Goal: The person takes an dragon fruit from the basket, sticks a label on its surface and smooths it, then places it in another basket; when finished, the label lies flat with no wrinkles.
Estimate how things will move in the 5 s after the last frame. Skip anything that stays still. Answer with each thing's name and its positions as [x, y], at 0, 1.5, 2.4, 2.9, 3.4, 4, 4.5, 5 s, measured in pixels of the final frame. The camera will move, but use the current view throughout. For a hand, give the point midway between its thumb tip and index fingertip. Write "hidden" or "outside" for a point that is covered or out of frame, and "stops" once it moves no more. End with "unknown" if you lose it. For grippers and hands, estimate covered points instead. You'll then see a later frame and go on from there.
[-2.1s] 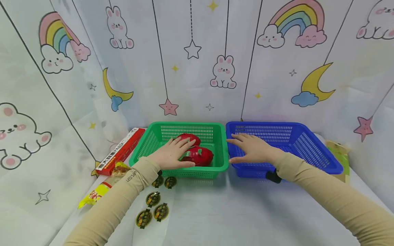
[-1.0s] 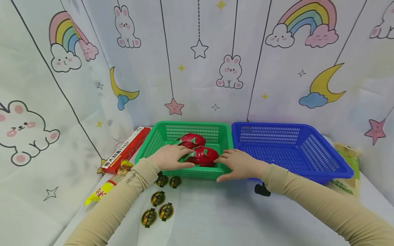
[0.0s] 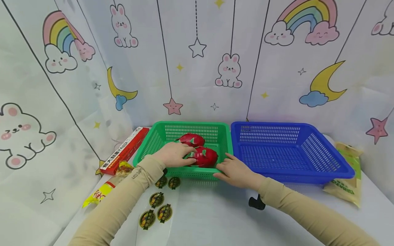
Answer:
red dragon fruit: [203, 157] [203, 157] [205, 158] [206, 159] [204, 158] [205, 153] [201, 150] [205, 172]
left hand: [197, 158] [212, 153] [213, 160] [214, 161] [211, 161] [211, 153] [207, 152] [210, 172]

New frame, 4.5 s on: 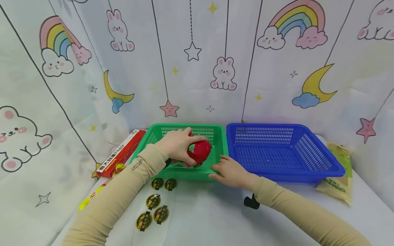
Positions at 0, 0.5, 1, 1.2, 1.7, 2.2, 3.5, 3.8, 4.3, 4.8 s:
red dragon fruit: [196, 150] [199, 171] [201, 188] [203, 196] [204, 205] [206, 208] [217, 216] [219, 216] [219, 215] [215, 211]
left hand: [202, 152] [205, 172] [208, 191] [209, 199] [210, 210] [212, 214] [223, 225] [224, 225] [224, 222] [215, 211]
right hand: [213, 177] [211, 175] [215, 176] [215, 177] [213, 177] [221, 190] [228, 215] [229, 216] stops

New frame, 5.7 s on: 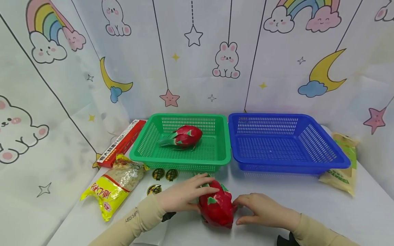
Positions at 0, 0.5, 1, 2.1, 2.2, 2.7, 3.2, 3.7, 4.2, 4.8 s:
white sticker sheet: [156, 193] [156, 193] [157, 199] [161, 206] [161, 204] [160, 200] [160, 198] [162, 197] [172, 197] [184, 196]
round black and gold label: [154, 191] [154, 191] [154, 191] [158, 204] [158, 202] [159, 196] [160, 195] [167, 192] [178, 191] [190, 190]
left hand: [210, 201] [153, 192] [150, 196] [158, 210] [158, 206] [158, 197] [161, 193] [169, 189] [181, 189] [192, 188]
right hand: [236, 217] [234, 210] [234, 208] [233, 197] [232, 194] [223, 190] [211, 188] [203, 190] [200, 191] [199, 189]

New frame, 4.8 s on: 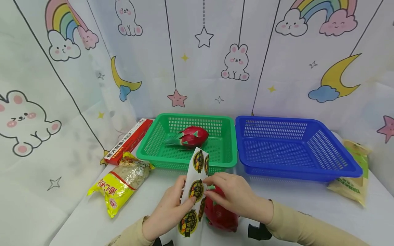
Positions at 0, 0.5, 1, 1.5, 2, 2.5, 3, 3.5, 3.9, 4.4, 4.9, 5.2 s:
white sticker sheet: [195, 196] [197, 200] [197, 199] [196, 199] [194, 197] [190, 199] [186, 200] [179, 201] [173, 201] [168, 202] [165, 197] [165, 197]
round black and gold label: [196, 191] [200, 193] [201, 194] [198, 195] [197, 196] [205, 190] [210, 187] [211, 187] [212, 187] [214, 187] [217, 187] [222, 187]
left hand: [198, 189] [201, 194] [201, 189] [195, 185] [190, 181] [185, 181] [178, 185] [170, 186] [163, 186] [157, 195] [150, 198] [149, 197]
right hand: [205, 190] [205, 189] [205, 189] [207, 190] [208, 190] [215, 187] [220, 187] [221, 186] [222, 187] [226, 186] [228, 187] [233, 188]

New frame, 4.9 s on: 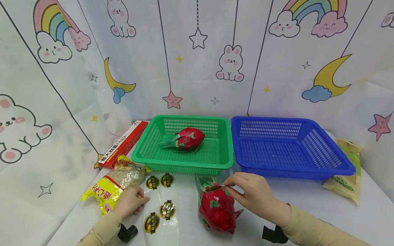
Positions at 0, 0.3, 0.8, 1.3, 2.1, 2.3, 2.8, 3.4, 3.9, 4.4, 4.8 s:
round black and gold label: [214, 188] [219, 188] [229, 191] [232, 195] [230, 217] [229, 220] stops
left hand: [147, 202] [145, 200] [170, 196] [211, 204] [221, 208] [220, 208] [218, 210] [224, 213] stops
right hand: [225, 188] [230, 189] [238, 193] [243, 199] [240, 218] [239, 221] [237, 222] [237, 223] [237, 221] [233, 215] [234, 213]

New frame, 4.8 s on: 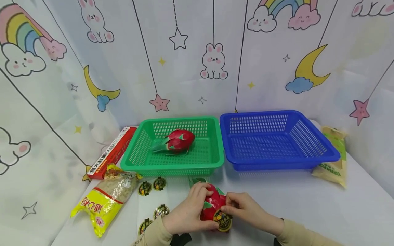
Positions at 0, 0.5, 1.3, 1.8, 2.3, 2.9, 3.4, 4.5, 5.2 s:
round black and gold label: [223, 219] [222, 220] [221, 220] [221, 219] [221, 221] [219, 224] [219, 226] [217, 226] [219, 224]
right hand: [227, 211] [220, 200] [224, 205] [221, 211] [223, 209] [220, 205] [219, 206] [221, 211] [219, 215]

